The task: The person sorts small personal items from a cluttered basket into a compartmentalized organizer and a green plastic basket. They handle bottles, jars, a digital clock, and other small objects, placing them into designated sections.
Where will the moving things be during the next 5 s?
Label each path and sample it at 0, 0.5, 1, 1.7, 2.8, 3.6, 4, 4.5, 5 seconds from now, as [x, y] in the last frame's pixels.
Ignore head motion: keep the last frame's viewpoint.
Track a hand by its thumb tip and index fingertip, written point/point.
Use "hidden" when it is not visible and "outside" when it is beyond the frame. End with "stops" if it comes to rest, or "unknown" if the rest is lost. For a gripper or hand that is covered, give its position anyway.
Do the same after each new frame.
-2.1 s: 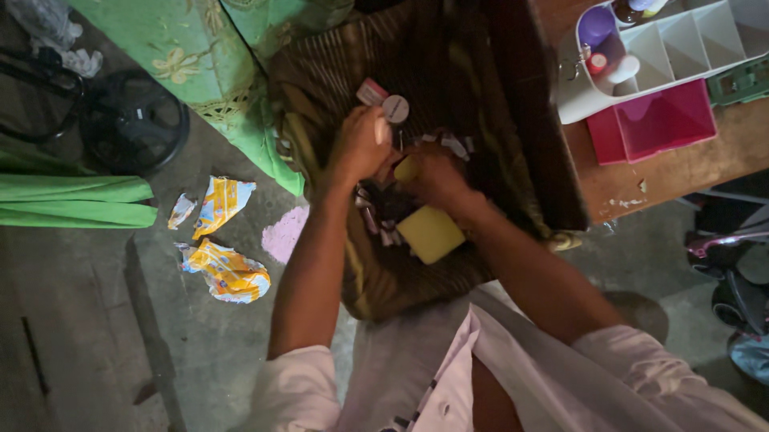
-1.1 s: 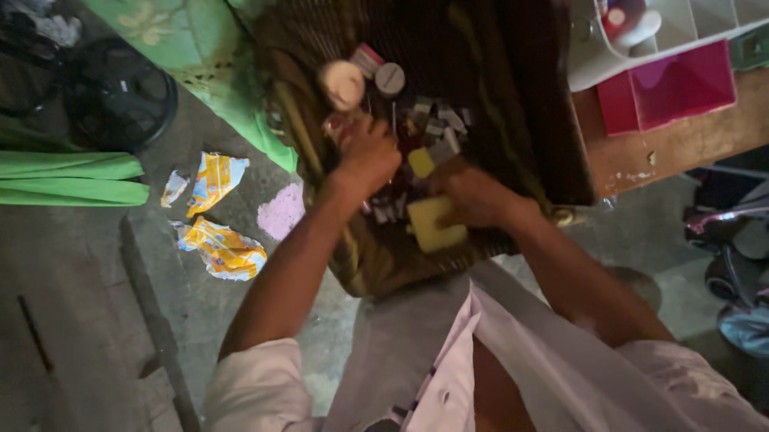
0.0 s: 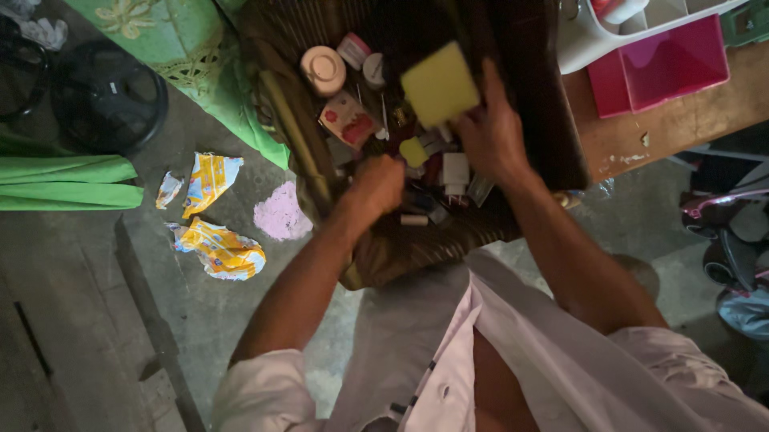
white charger plug: [455, 172] [448, 172] [463, 186] hidden [475, 179] stops
left hand: [391, 189]/[392, 183] [393, 174]/[398, 161] [391, 143]/[394, 141] [383, 178]/[383, 176] [388, 187]/[388, 185] [390, 191]/[385, 188] [389, 188]/[389, 181] [384, 156]/[377, 142] [393, 162]/[395, 160]
right hand: [460, 123]/[488, 66] [451, 193]/[445, 160] [457, 207]/[465, 169] [435, 197]/[428, 179] [414, 210]/[419, 211] [413, 213]/[417, 212] [414, 211]/[418, 210] [425, 210]/[416, 197] [442, 193]/[449, 175]

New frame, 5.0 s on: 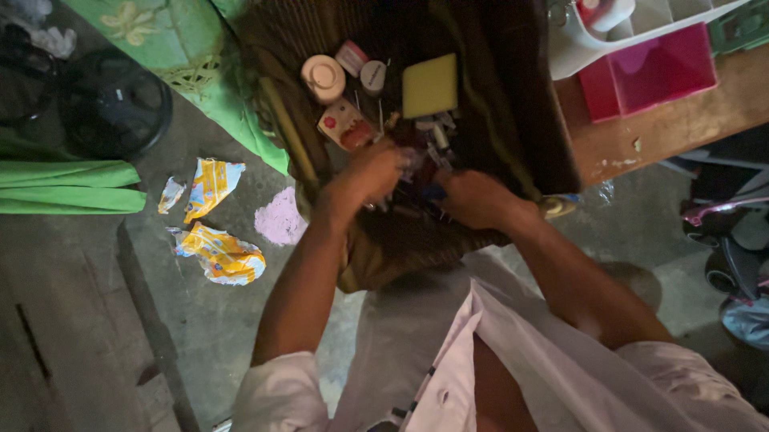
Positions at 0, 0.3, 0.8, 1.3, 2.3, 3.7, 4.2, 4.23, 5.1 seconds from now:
slim metal nail tool: hidden hidden hidden hidden [436, 140] outside [738, 16] [727, 34] [704, 12]
left hand: [388, 171]/[391, 169] [397, 166]/[392, 158] [384, 125]/[376, 126] [389, 119]/[382, 124] [364, 105]/[363, 105] [645, 70]/[644, 55] [663, 80]/[664, 63] [671, 80]/[670, 61] outside
right hand: [437, 202]/[444, 185] [437, 205]/[441, 194] [435, 181]/[433, 168] [416, 166]/[415, 158] [448, 149]/[441, 146] [661, 20]/outside [757, 7]/outside [749, 16]/outside [722, 26]/[741, 7]

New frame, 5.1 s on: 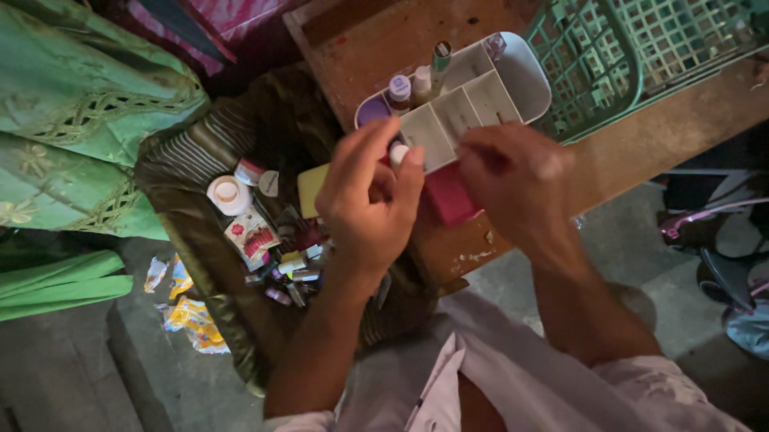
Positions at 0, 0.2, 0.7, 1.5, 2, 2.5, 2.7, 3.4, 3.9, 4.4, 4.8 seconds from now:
red and white packet: [252, 236] [252, 236] [252, 236] [252, 236] [252, 236] [252, 236] [252, 236] [252, 236] [241, 212] [272, 222] [285, 233]
slim metal nail tool: [475, 122] [468, 119] hidden hidden hidden [430, 131] stops
left hand: [417, 152]/[396, 119] [404, 166]/[388, 146] [394, 176]/[382, 162] [282, 206]/[275, 199] [242, 244]/[245, 229] [277, 221]/[265, 217] [272, 208]/[273, 213] [297, 252]/[304, 242] [252, 235]/[256, 230] [276, 267]/[267, 250] [250, 233]/[259, 228]
right hand: [467, 152]/[473, 138] [479, 145]/[481, 130] [456, 157]/[456, 147] [408, 199]/[410, 184] [323, 291]/[302, 268] [320, 291]/[305, 269] [320, 293]/[307, 270] [330, 217]/[328, 201] [311, 235]/[313, 212] [286, 230]/[287, 226] [289, 245]/[288, 232]

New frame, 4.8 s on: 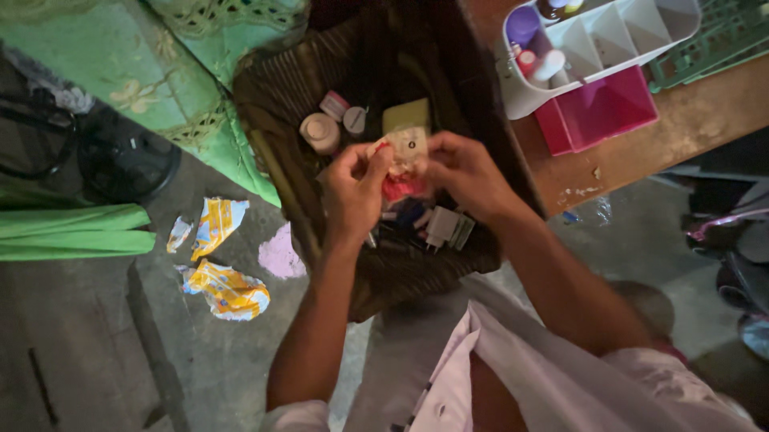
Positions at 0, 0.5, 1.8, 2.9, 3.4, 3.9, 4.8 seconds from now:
round pink digital clock: [320, 132] [320, 132] [320, 132] [440, 190] [669, 168] outside outside
red and white packet: [405, 163] [460, 153] [412, 178] hidden [418, 190] stops
left hand: [387, 150]/[387, 152] [451, 143]/[451, 135] [381, 178]/[378, 159] [459, 221]/[445, 151] [667, 212]/[667, 131] outside outside
right hand: [419, 170]/[416, 159] [474, 159]/[470, 150] [451, 188]/[446, 185] [453, 201]/[457, 163] [695, 193]/[693, 126] outside outside

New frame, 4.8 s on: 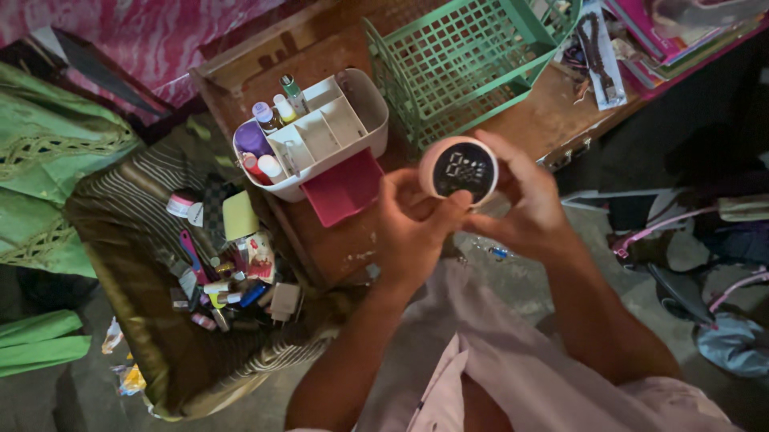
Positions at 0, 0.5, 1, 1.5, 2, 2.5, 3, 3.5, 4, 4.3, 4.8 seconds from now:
round pink digital clock: [459, 172] [453, 49] [460, 80] [408, 32] [405, 40] [409, 43] [388, 65] stops
yellow square box: [239, 215] [239, 215] [239, 215] [239, 215] [239, 215] [239, 215] [239, 215] [239, 215] [239, 215] [239, 215] [228, 244]
left hand: [458, 198]/[426, 174] [446, 124]/[404, 99] [433, 120]/[404, 98] [418, 119]/[400, 103] [416, 121]/[396, 108] [421, 126]/[396, 112] [411, 136]/[385, 123] [331, 312]/[299, 307] [192, 316]/[178, 309] [172, 249]/[142, 242] [133, 281]/[122, 266]
right hand: [455, 218]/[477, 136] [455, 93]/[457, 18] [474, 112]/[452, 35] [417, 74]/[406, 6] [418, 80]/outside [424, 83]/outside [418, 76]/outside [328, 344]/[305, 329] [202, 366]/[188, 331] [193, 299]/[197, 273] [168, 289]/[182, 252]

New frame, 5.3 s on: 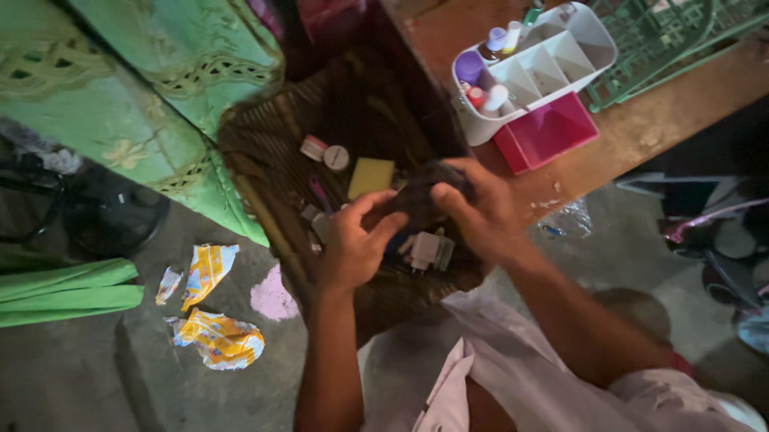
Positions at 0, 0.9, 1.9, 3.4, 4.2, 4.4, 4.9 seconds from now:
yellow square box: [371, 179] [371, 179] [371, 179] [371, 179] [371, 179] [371, 179] [363, 197]
red and white packet: [400, 208] [400, 208] [400, 208] [400, 208] [400, 208] [392, 194] hidden
dark checkered wallet: [421, 198] outside outside hidden hidden hidden hidden
left hand: [404, 215]/[397, 195] outside/[732, 89] outside [712, 126]/[718, 115] [370, 268]/[357, 260] [343, 262]/[325, 238] [336, 242]/[335, 230]
right hand: [439, 191]/[437, 173] outside outside [751, 123]/[764, 108] [426, 281]/[413, 267] [385, 227]/[384, 204] [375, 212]/[381, 185]

